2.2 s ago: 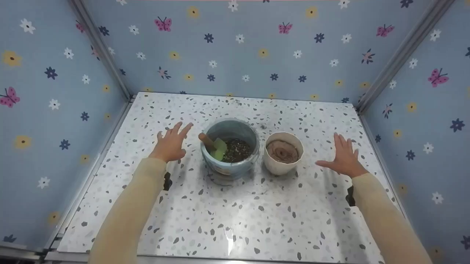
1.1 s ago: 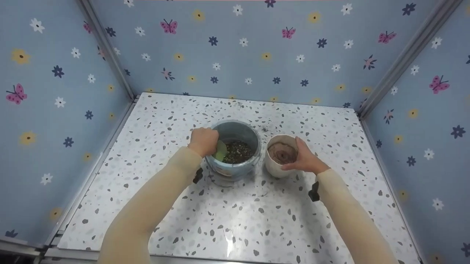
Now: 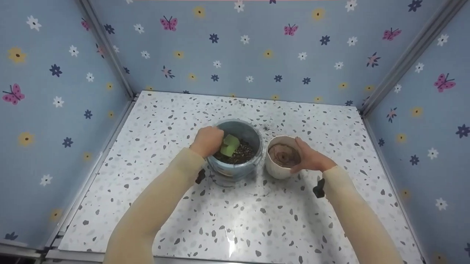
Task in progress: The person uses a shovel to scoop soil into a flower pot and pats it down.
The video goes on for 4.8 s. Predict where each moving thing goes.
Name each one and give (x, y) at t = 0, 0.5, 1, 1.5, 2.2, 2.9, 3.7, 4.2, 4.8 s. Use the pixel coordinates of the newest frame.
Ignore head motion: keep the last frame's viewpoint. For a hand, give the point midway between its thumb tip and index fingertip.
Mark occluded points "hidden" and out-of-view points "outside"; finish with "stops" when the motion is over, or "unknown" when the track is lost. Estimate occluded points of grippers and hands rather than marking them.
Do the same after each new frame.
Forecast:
small green shovel with wooden handle: (225, 144) (228, 150) (229, 149) (230, 150) (231, 150) (231, 148) (226, 141) (240, 134) (268, 142)
left hand: (214, 136) (218, 142) (217, 142) (218, 146) (219, 145) (221, 144) (215, 139) (228, 132) (256, 137)

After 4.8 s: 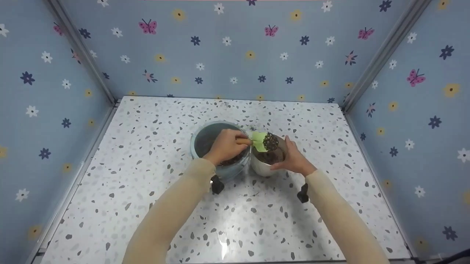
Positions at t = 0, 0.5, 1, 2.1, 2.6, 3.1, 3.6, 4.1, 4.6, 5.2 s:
small green shovel with wooden handle: (255, 142) (261, 145) (259, 142) (212, 131) (209, 144) (214, 147) (217, 152) (218, 152) (218, 151) (214, 146)
left hand: (243, 138) (248, 143) (245, 138) (200, 127) (202, 137) (204, 143) (206, 146) (208, 147) (208, 147) (204, 143)

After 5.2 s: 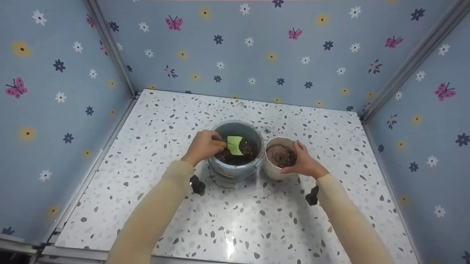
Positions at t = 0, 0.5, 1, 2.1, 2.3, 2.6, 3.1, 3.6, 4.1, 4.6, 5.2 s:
small green shovel with wooden handle: (229, 145) (228, 139) (252, 134) (268, 141) (268, 141) (262, 138) (237, 131) (223, 138) (222, 145) (225, 149) (230, 150)
left hand: (220, 141) (217, 135) (239, 131) (260, 136) (254, 136) (250, 134) (225, 125) (215, 131) (214, 139) (215, 141) (219, 147)

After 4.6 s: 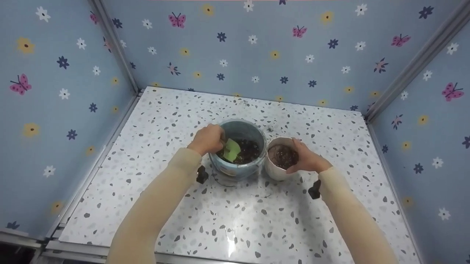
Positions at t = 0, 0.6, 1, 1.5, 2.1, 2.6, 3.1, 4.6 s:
small green shovel with wooden handle: (227, 147) (232, 149) (235, 149) (236, 151) (235, 149) (233, 142) (252, 138) (274, 146)
left hand: (217, 139) (221, 145) (225, 144) (227, 145) (225, 144) (223, 139) (240, 134) (261, 143)

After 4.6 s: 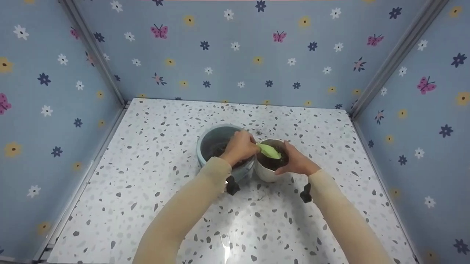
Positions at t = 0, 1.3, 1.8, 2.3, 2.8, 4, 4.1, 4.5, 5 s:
small green shovel with wooden handle: (262, 149) (216, 138) (214, 142) (217, 152) (219, 154) (223, 156) (223, 157) (222, 154) (218, 153)
left hand: (249, 147) (203, 135) (205, 135) (206, 143) (207, 145) (212, 152) (213, 152) (211, 150) (208, 148)

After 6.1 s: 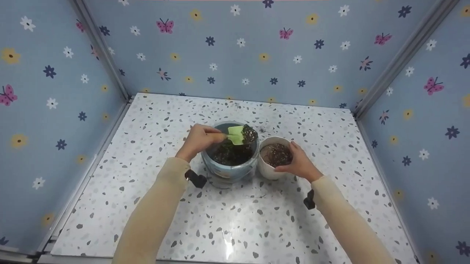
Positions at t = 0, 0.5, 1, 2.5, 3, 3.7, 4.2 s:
small green shovel with wooden handle: (231, 136) (251, 138) (257, 141) (232, 131) (218, 136) (220, 144) (222, 153)
left hand: (219, 132) (239, 135) (247, 137) (221, 126) (207, 131) (212, 135) (211, 146)

